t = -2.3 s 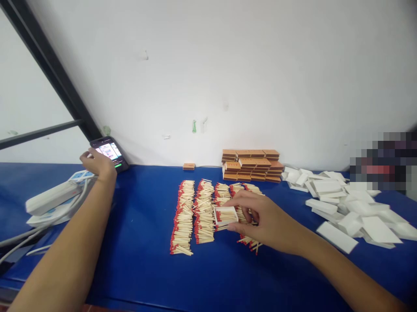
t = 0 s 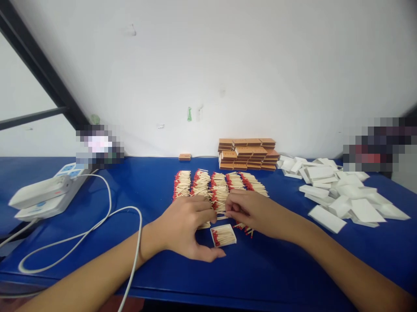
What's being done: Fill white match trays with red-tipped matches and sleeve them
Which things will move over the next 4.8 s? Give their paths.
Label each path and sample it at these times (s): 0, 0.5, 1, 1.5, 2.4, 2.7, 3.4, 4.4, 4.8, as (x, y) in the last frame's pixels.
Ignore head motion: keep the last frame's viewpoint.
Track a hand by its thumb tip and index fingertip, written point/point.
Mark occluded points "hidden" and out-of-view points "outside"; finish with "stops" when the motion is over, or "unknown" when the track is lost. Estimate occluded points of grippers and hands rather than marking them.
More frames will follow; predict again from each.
white match tray: (223, 236) (224, 236) (223, 223) (219, 215) (211, 193) (211, 194) (218, 209) (211, 192) (212, 191)
small bunch of red-tipped matches: (222, 217) (221, 220) (225, 204) hidden hidden hidden hidden hidden hidden
left hand: (224, 256)/(212, 230) (219, 248)/(206, 232) (218, 234)/(211, 219) (221, 223)/(211, 209) (210, 200)/(199, 192) (210, 201)/(200, 192) (219, 216)/(209, 204) (210, 198)/(199, 190) (211, 199)/(200, 190)
right hand: (228, 212)/(233, 215) (229, 221)/(230, 222) (230, 203)/(238, 208) (222, 212)/(229, 214) (228, 217)/(228, 221) (228, 214)/(234, 221) (222, 203)/(224, 208) (227, 212)/(230, 217) (232, 214)/(235, 219)

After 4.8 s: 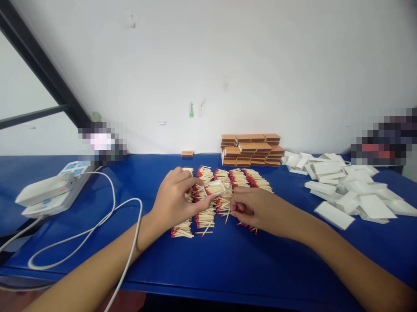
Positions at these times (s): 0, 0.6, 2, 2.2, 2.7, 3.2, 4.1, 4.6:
white match tray: (215, 188) (215, 189) (216, 189) (216, 190) (222, 206) (217, 192) (220, 199) (217, 194)
left hand: (214, 196)/(203, 187) (214, 196)/(203, 187) (215, 197)/(204, 188) (215, 198)/(204, 188) (224, 212)/(215, 200) (215, 199)/(206, 189) (219, 205)/(209, 195) (216, 200)/(207, 190)
right hand: (236, 211)/(239, 216) (236, 211)/(239, 216) (239, 216)/(243, 222) (238, 212)/(245, 218) (231, 203)/(233, 209) (234, 210)/(232, 216) (235, 203)/(240, 209) (231, 219)/(230, 227)

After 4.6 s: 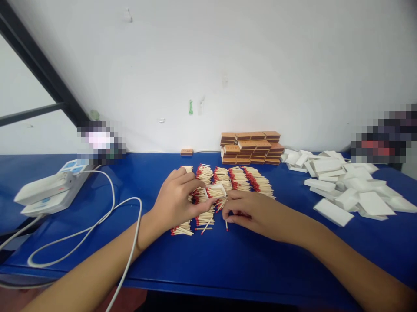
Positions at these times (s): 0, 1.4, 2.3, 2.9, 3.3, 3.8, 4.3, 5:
white match tray: (216, 192) (212, 187) (217, 191) (215, 189) (214, 187) (214, 187) (214, 188) (221, 200)
red-tipped match: (227, 224) (217, 214) (225, 199) hidden hidden hidden hidden hidden
left hand: (215, 198)/(206, 188) (212, 193)/(201, 185) (216, 199)/(207, 188) (214, 194)/(203, 186) (213, 194)/(203, 186) (213, 194)/(203, 187) (213, 195)/(203, 186) (222, 208)/(213, 196)
right hand: (230, 217)/(229, 225) (223, 211)/(225, 215) (232, 191)/(233, 196) (230, 205)/(230, 209) (235, 209)/(239, 214) (237, 211)/(238, 213) (232, 208)/(236, 215) (229, 194)/(230, 199)

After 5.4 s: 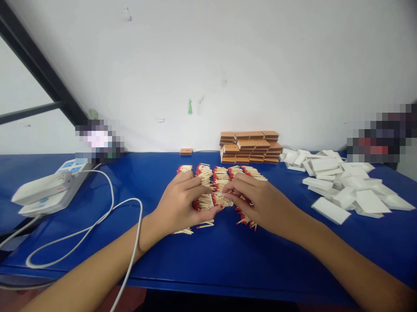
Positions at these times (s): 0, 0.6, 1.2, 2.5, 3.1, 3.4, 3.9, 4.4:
white match tray: (221, 199) (222, 205) (224, 215) (223, 205) (222, 201) stops
left hand: (222, 207)/(213, 194) (225, 213)/(215, 198) (225, 232)/(215, 208) (223, 220)/(213, 199) (222, 213)/(212, 194) stops
right hand: (228, 194)/(225, 197) (228, 203)/(221, 204) (229, 214)/(225, 217) unknown

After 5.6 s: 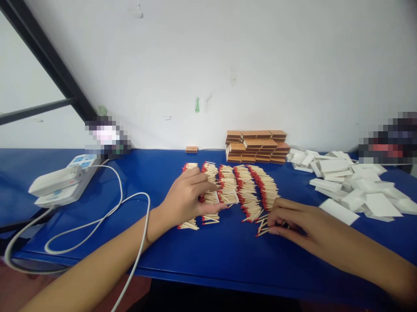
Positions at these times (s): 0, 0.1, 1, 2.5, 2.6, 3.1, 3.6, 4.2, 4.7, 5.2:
white match tray: (227, 197) (228, 197) (228, 196) (229, 194) (228, 193) (224, 185) stops
left hand: (228, 208)/(219, 190) (228, 207)/(219, 190) (227, 206)/(218, 191) (228, 203)/(221, 189) (227, 203)/(219, 189) (221, 193)/(213, 184) stops
right hand: (269, 227)/(270, 233) (269, 225)/(273, 236) (236, 188)/(240, 195) (237, 194)/(235, 194) (237, 192)/(234, 191) (240, 204)/(241, 208) (238, 211)/(242, 217) (241, 198)/(245, 202) (241, 208)/(245, 215) (238, 215)/(244, 220)

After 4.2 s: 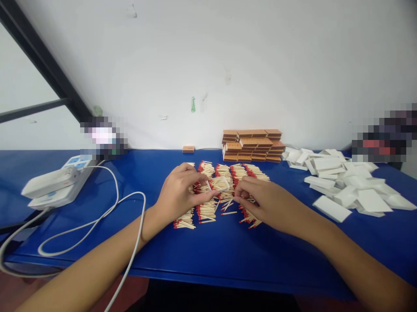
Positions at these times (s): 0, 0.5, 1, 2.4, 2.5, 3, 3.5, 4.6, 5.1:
white match tray: (219, 185) (218, 185) (217, 184) (226, 193) stops
left hand: (218, 193)/(209, 183) (217, 192)/(209, 183) (217, 192)/(209, 182) (224, 204)/(217, 189) (224, 204)/(219, 189) (225, 206)/(219, 190) (226, 208)/(221, 192) (228, 210)/(223, 194) (226, 206)/(220, 191)
right hand: (237, 196)/(240, 201) (236, 206)/(241, 213) (234, 214)/(239, 219) (235, 191)/(233, 194) (236, 191)/(234, 194) (235, 192)/(237, 197) (235, 190)/(233, 192) (223, 194)/(224, 200) (226, 190)/(221, 190)

